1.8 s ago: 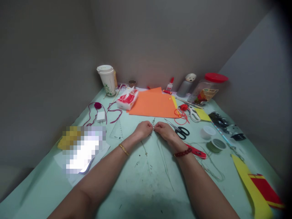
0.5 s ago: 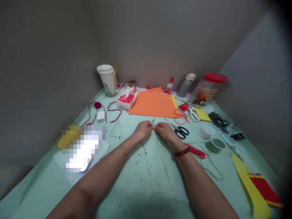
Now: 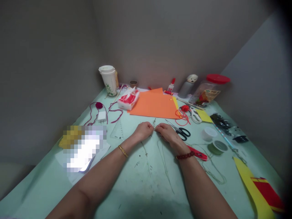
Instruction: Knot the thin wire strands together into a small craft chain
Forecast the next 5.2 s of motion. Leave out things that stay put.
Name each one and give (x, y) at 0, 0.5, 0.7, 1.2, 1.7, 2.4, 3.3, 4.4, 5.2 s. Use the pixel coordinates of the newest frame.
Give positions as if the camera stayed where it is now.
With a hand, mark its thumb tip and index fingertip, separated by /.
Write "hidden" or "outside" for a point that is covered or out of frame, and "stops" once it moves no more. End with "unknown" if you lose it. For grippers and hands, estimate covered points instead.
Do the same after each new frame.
left hand: (151, 129)/(153, 131) (154, 130)/(153, 132) (153, 129)/(153, 132) (153, 130)/(153, 130) (153, 129)/(153, 131) (152, 129)/(153, 131) (152, 129)/(152, 132) (155, 137)/(154, 140) (152, 160)/(148, 162)

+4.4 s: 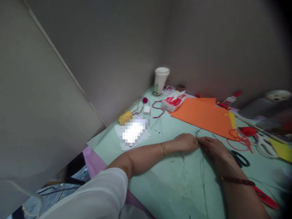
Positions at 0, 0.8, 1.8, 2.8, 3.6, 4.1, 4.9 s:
left hand: (195, 146)/(193, 148) (190, 165)/(183, 164) (201, 139)/(195, 134) (191, 138)/(191, 138) (193, 137)/(193, 139) (194, 135)/(191, 137) (194, 138)/(192, 139)

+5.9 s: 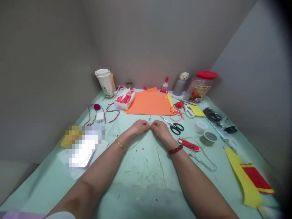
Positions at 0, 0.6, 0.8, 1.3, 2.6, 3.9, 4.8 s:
left hand: (151, 127)/(148, 130) (149, 126)/(148, 128) (148, 126)/(148, 129) (148, 127)/(148, 128) (148, 122)/(148, 124) stops
right hand: (153, 127)/(153, 129) (153, 127)/(153, 130) (152, 127)/(153, 130) (152, 127)/(153, 130) (151, 121)/(151, 123) (150, 122)/(150, 125) (151, 123)/(150, 125)

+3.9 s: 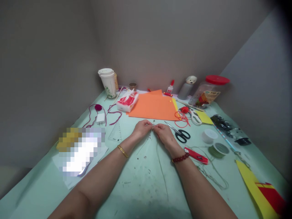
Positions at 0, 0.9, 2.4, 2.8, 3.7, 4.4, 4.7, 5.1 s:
thin green knotted strands with beads: (153, 127) (153, 128) (154, 130) (154, 131) (153, 143) (150, 138) stops
left hand: (153, 126)/(152, 127) (152, 128)/(151, 129) (153, 131)/(152, 134) (153, 133)/(153, 135) (153, 140)/(154, 143) (151, 139)/(149, 138) (151, 137)/(150, 138) (153, 139)/(151, 141)
right hand: (154, 127)/(154, 130) (155, 128)/(154, 131) (157, 132)/(157, 135) (163, 139)/(163, 142) (152, 156)/(153, 160) (163, 144)/(162, 144) (149, 141)/(150, 140) (167, 152)/(170, 158)

